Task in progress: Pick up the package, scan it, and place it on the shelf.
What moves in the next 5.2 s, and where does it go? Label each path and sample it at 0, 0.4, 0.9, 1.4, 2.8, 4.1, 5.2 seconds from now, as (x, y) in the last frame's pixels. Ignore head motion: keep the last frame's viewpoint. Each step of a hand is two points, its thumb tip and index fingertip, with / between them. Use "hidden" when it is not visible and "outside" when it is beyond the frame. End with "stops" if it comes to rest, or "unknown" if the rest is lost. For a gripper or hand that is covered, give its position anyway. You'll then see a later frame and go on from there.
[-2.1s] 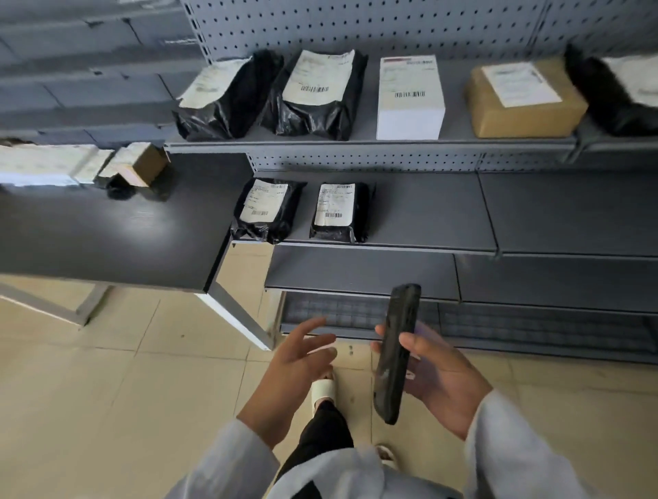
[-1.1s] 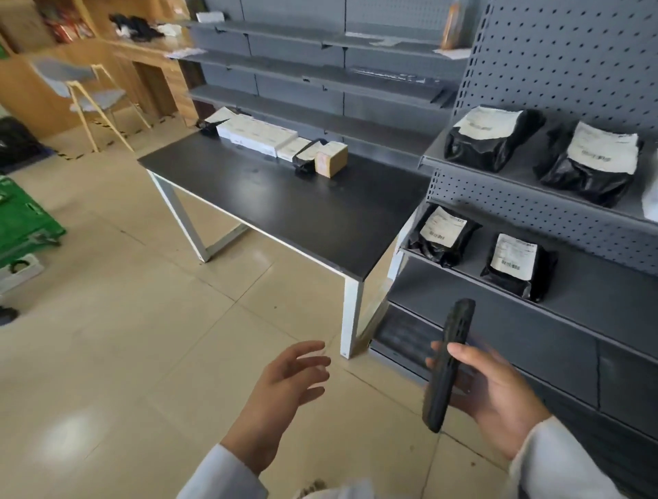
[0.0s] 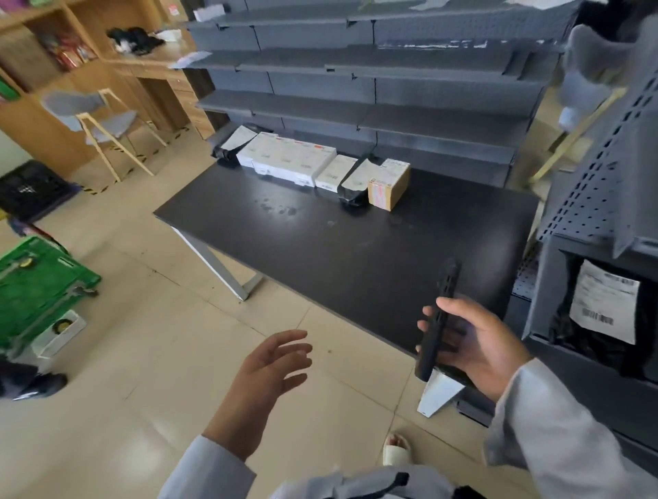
black handheld scanner: (437, 320) (426, 257) (402, 194) (385, 190) (414, 276) (426, 275) outside
small brown cardboard box: (389, 184) (389, 184) (388, 176) (401, 183) (424, 214) (439, 253) outside
left hand: (310, 359)/(311, 341) (337, 252)/(339, 242) (392, 181)/(369, 171) (394, 185)/(379, 174) (403, 233)/(407, 187) (402, 245)/(422, 223) outside
right hand: (432, 306)/(442, 301) (424, 244)/(427, 244) (401, 179)/(409, 192) (387, 173)/(396, 189) (420, 248)/(414, 264) (431, 260)/(447, 260) outside

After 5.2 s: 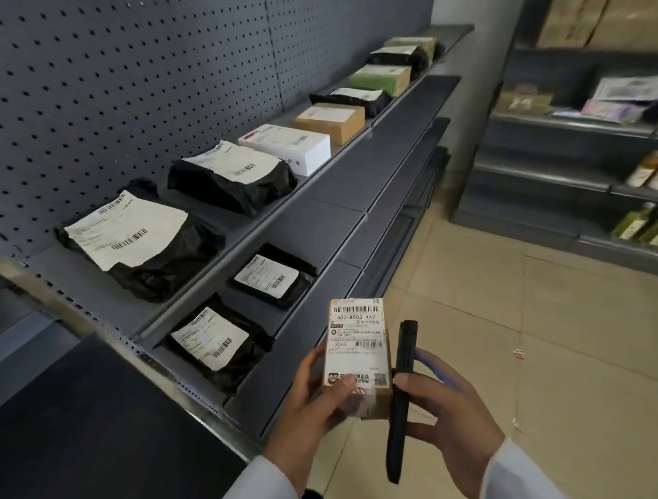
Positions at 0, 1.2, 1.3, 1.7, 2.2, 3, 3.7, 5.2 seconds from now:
black handheld scanner: (401, 400) (384, 213) (390, 211) (394, 213) (345, 219) (344, 214) (418, 214) outside
small brown cardboard box: (357, 353) (348, 215) (354, 214) (359, 221) (319, 225) (319, 226) (319, 226) hidden
left hand: (356, 384)/(335, 345) (360, 213)/(335, 224) (365, 211)/(343, 221) (368, 218)/(348, 229) (322, 228)/(314, 230) (324, 229)/(312, 240) (406, 246)/(398, 246) outside
right hand: (386, 387)/(391, 346) (376, 206)/(369, 201) (382, 202)/(374, 199) (387, 207)/(376, 207) (340, 213)/(334, 216) (339, 211)/(336, 211) (415, 198)/(400, 224) outside

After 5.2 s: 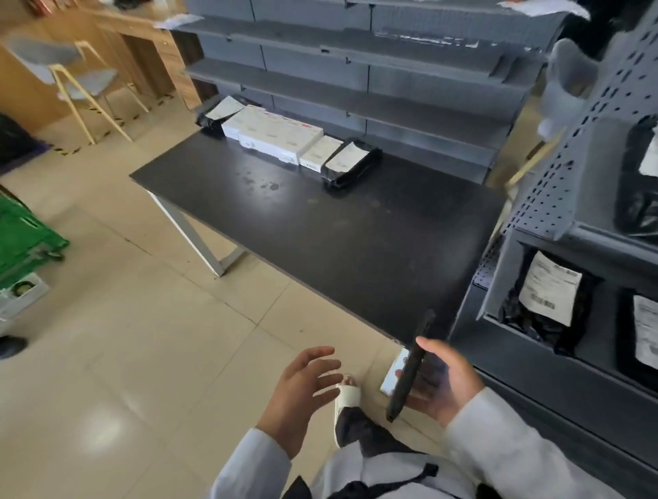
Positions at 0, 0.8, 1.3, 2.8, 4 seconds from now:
black handheld scanner: (410, 366) (373, 233) (381, 229) (310, 228) (377, 205)
black mailer bag with white label: (350, 163) (350, 163) (350, 163) (292, 210) (355, 183)
left hand: (333, 366)/(338, 354) (306, 219)/(309, 222) (336, 183)/(333, 194) (262, 220)/(260, 214) (323, 184)/(329, 180)
right hand: (412, 343)/(407, 348) (377, 211)/(372, 226) (390, 211)/(386, 225) (310, 200)/(300, 230) (390, 182)/(370, 192)

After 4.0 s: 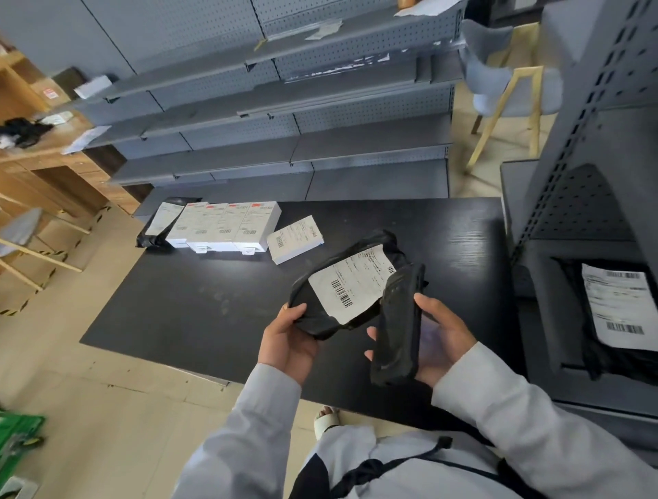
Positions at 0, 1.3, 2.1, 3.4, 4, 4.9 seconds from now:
black handheld scanner: (398, 325) (346, 306) outside hidden hidden hidden
black mailer bag with white label: (347, 284) (341, 296) (425, 460) hidden hidden outside
left hand: (312, 310)/(314, 292) (316, 293)/(330, 280) (388, 437)/(412, 415) unknown
right hand: (408, 302)/(374, 299) (342, 305)/(342, 284) outside/(490, 483) unknown

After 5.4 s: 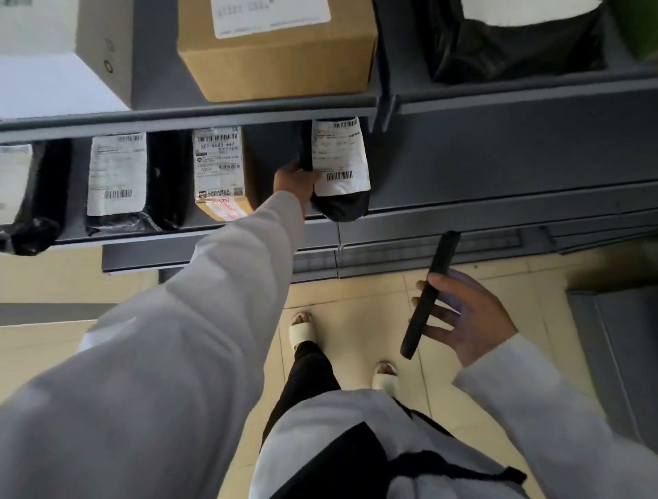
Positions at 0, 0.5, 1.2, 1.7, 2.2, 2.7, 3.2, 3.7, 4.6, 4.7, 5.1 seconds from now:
black handheld scanner: (430, 294) (451, 296) (415, 391) outside outside outside outside outside outside outside outside
left hand: (319, 179)/(317, 167) (304, 198)/(302, 188) (320, 385)/(331, 376) outside outside outside outside outside outside outside outside
right hand: (425, 281)/(425, 271) (448, 274)/(451, 272) (396, 377)/(397, 372) outside outside outside outside outside outside outside outside

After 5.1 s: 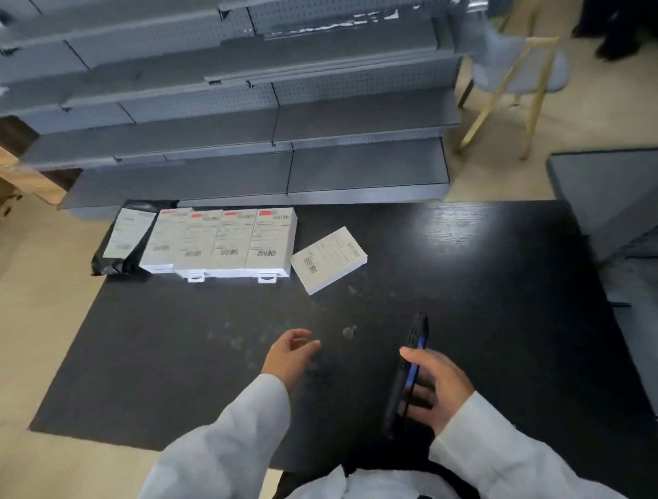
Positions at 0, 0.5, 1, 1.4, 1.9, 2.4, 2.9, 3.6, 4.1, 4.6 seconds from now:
black handheld scanner: (405, 374) (370, 392) (311, 417) (283, 400) (261, 404) (245, 419) (211, 420) (268, 435) outside outside
small flat white box: (329, 259) (330, 252) (317, 314) (262, 347) (256, 355) (247, 357) (253, 358) (278, 353) (371, 402) outside
left hand: (318, 343)/(313, 337) (332, 284)/(330, 243) (315, 349)/(319, 302) (264, 358)/(262, 333) (263, 374)/(252, 331) (218, 355)/(206, 329) (227, 389)/(221, 333) (254, 388)/(251, 332) (331, 426)/(344, 385) outside
right hand: (394, 352)/(399, 346) (376, 362)/(385, 363) (313, 386)/(337, 387) (279, 372)/(304, 370) (254, 377)/(275, 373) (241, 386)/(250, 403) (196, 389)/(216, 412) (267, 397)/(273, 414) outside/(422, 495) outside

